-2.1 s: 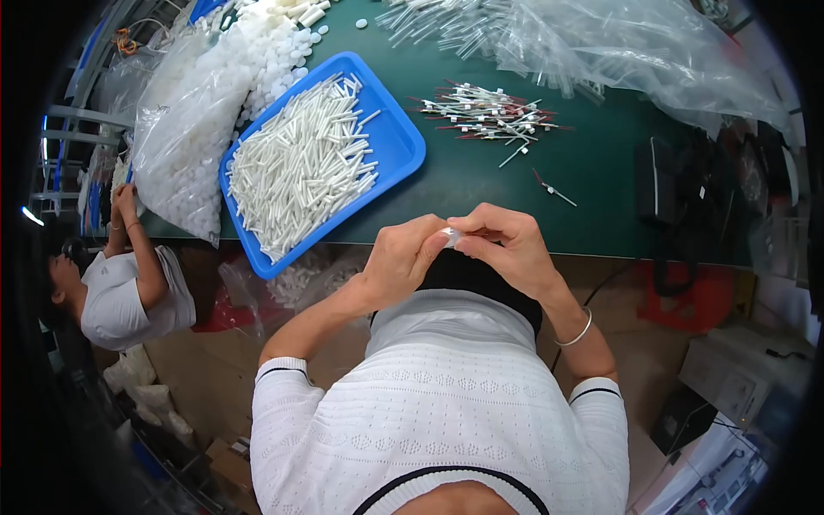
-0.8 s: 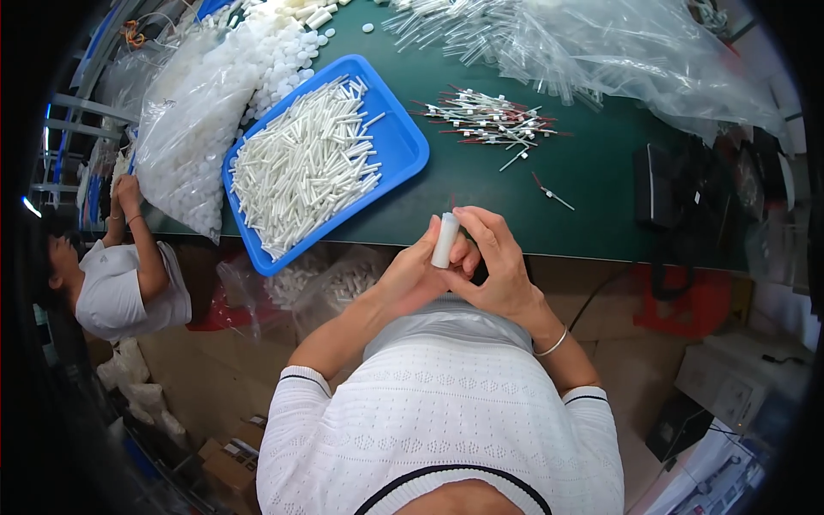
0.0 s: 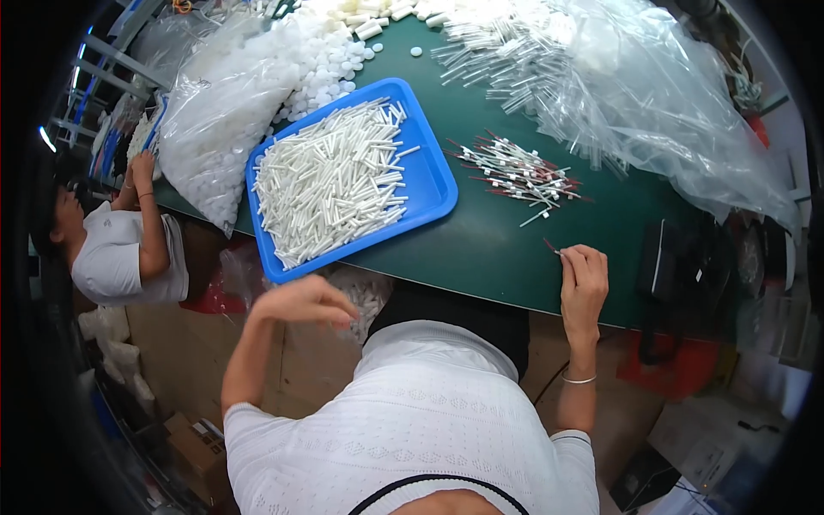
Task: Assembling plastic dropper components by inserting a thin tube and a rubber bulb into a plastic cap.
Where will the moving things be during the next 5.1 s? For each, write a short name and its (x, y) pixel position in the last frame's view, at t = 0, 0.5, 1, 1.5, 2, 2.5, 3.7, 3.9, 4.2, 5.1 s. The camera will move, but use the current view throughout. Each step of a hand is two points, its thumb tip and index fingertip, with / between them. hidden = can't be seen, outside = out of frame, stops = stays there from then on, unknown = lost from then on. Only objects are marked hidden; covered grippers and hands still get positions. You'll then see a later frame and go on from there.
thin white stem with red wire: (559, 254) (555, 274) (478, 249) (481, 261) (481, 260) (476, 257) (499, 229) (489, 228) (486, 235) hidden
round translucent plastic cap: (416, 51) (411, 55) (450, 221) (457, 242) (456, 241) (466, 252) (523, 225) (515, 224) (511, 231) (476, 247)
left hand: (344, 311)/(349, 309) (413, 52)/(409, 49) (435, 215)/(453, 205) (443, 242)/(457, 227) (444, 240)/(454, 228) (457, 256)/(466, 240) (439, 208)/(442, 196) (450, 236)/(455, 225) (452, 245)/(454, 234) (453, 254)/(480, 233)
right hand: (570, 256)/(570, 252) (551, 273)/(541, 263) (485, 256)/(483, 252) (486, 267)/(489, 267) (483, 267)/(491, 273) (476, 263)/(480, 270) (535, 226)/(518, 208) (532, 225)/(517, 207) (525, 233)/(511, 214) (477, 248)/(473, 245)

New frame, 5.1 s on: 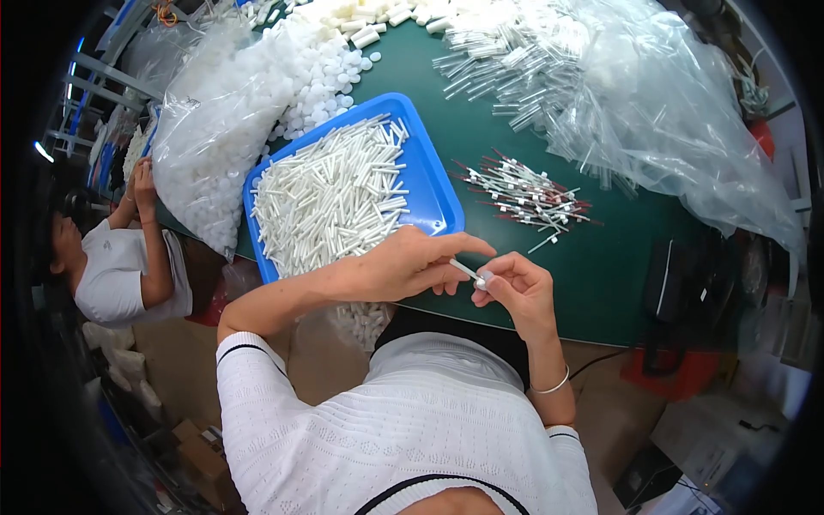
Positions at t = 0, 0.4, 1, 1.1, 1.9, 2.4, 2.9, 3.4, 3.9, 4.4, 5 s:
round translucent plastic cap: (484, 279) (500, 252) (528, 244) (543, 234) (508, 257) (528, 263) (548, 270) (511, 292) (479, 314) (484, 320) (461, 317)
thin white sleeve tube: (463, 269) (483, 246) (503, 243) (519, 230) hidden hidden hidden hidden hidden hidden hidden
thick white cylinder: hidden hidden (376, 36) (430, 75) (481, 256) (493, 255) (524, 255) (485, 286) (472, 312) (470, 320) (448, 328)
clear plastic tube: hidden hidden hidden hidden hidden hidden (489, 240) (454, 279) hidden hidden hidden
left hand: (461, 285)/(488, 263) (489, 272)/(510, 191) (370, 47)/(363, 40) (414, 89)/(406, 78) (466, 266)/(471, 248) (465, 92)/(457, 87) (487, 251)/(506, 230) (476, 294)/(480, 288) (475, 312)/(467, 308) (477, 331)/(476, 313) (440, 309)/(464, 330)
right hand: (485, 277)/(481, 272) (500, 249)/(498, 243) (529, 252)/(529, 231) (541, 236)/(537, 220) (506, 262)/(503, 244) (496, 270)/(509, 257) (530, 268)/(530, 248) (506, 306)/(511, 284) (486, 319)/(481, 305) (483, 326)/(481, 309) (513, 287)/(510, 275)

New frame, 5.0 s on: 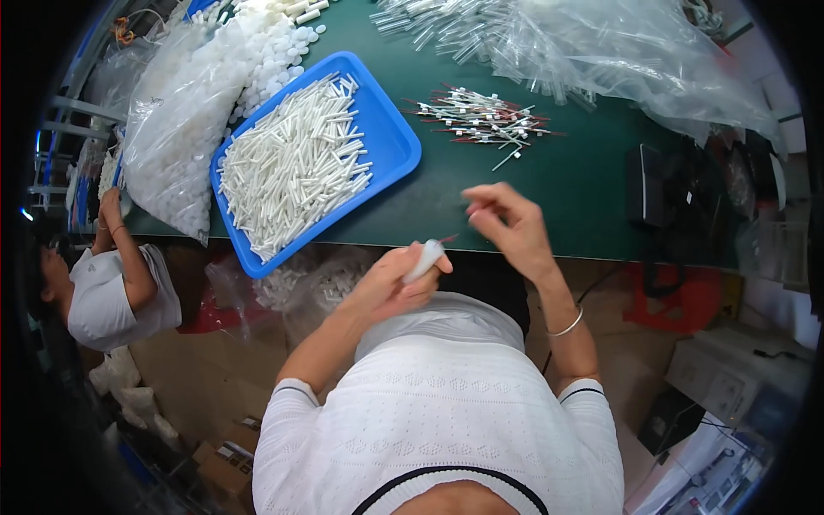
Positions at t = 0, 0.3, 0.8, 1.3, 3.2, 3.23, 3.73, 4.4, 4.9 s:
thin white stem with red wire: (510, 157) (522, 157) (550, 187) (540, 182) hidden hidden (462, 179) (439, 184) hidden
round translucent plastic cap: hidden hidden hidden hidden (447, 219) (445, 222) (481, 173) (458, 179) (484, 171)
thin white sleeve tube: hidden hidden hidden hidden hidden hidden (361, 147) (424, 190) (455, 178)
left hand: (409, 242)/(439, 262) (329, 286)/(334, 284) (315, 153)/(326, 157) (322, 31)/(318, 27) (439, 231)/(448, 209) (438, 232)/(449, 211) (373, 147)/(371, 140) (418, 195)/(420, 184) (394, 91)/(401, 80)
right hand: (483, 208)/(477, 196) (517, 176)/(521, 166) (562, 194)/(566, 189) (544, 193)/(529, 174) (454, 224)/(438, 222) (452, 223)/(438, 222) (491, 177)/(476, 159) (457, 188)/(456, 170) (480, 184)/(482, 163)

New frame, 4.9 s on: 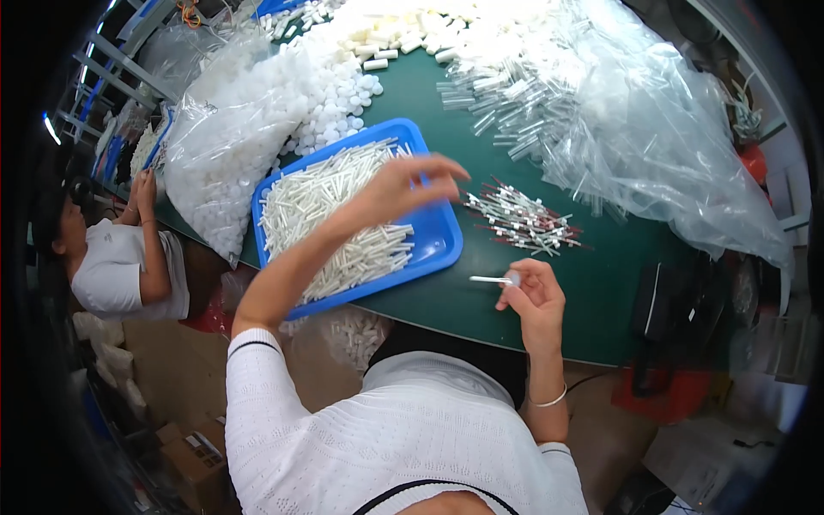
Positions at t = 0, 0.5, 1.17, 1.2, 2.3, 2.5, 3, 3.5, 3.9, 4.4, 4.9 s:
round translucent plastic cap: (512, 278) (533, 288) (498, 296) (498, 297) (553, 304) (542, 303) (509, 325) (475, 331) (473, 334) (476, 333) (472, 311)
thin white sleeve tube: (485, 279) (507, 285) hidden hidden hidden hidden hidden hidden hidden hidden hidden
thick white cylinder: hidden (398, 61) (468, 290) (469, 292) (536, 289) (520, 291) (485, 319) (470, 330) (458, 333) (471, 341) (463, 332)
clear plastic tube: hidden hidden hidden hidden (506, 173) (487, 280) (453, 313) hidden hidden hidden hidden
left hand: (446, 184)/(454, 172) (400, 73)/(396, 69) (450, 298)/(458, 285) (449, 297)/(457, 284) (513, 188)/(510, 171) (493, 290)/(508, 271) (468, 330)/(476, 318) (468, 329)/(462, 328) (462, 345)/(462, 327) (471, 335)/(462, 358) (453, 302)/(466, 347)
right hand: (506, 290)/(512, 270) (536, 289)/(531, 275) (506, 297)/(493, 282) (507, 297)/(493, 283) (532, 298)/(542, 284) (524, 299)/(530, 282) (498, 339)/(509, 314) (481, 339)/(475, 322) (475, 338)/(473, 323) (477, 337)/(471, 328) (459, 349)/(482, 312)

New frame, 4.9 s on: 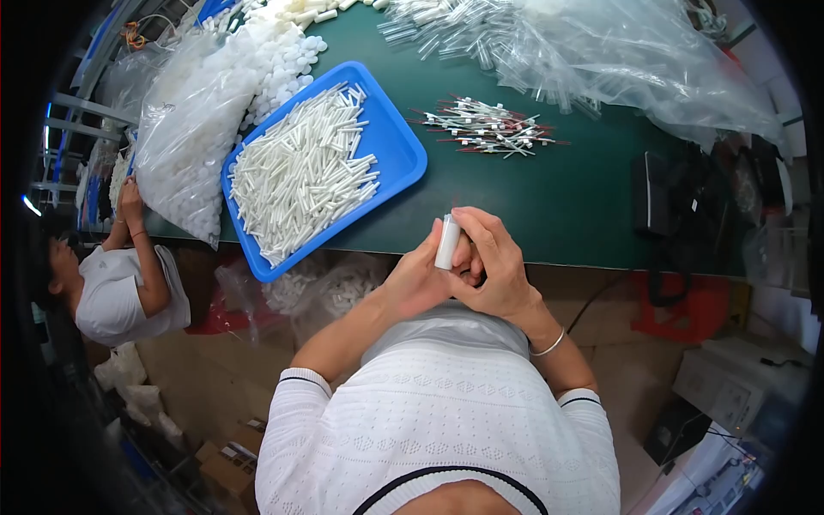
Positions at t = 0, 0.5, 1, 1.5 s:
thin white stem with red wire: hidden (521, 151) (489, 206) (468, 207)
left hand: (432, 217)/(454, 261) (342, 296)/(338, 290) (467, 206)/(471, 193) (325, 64)/(329, 63)
right hand: (448, 267)/(460, 215) (525, 163)/(530, 150) (516, 217)/(520, 206) (472, 210)/(477, 210)

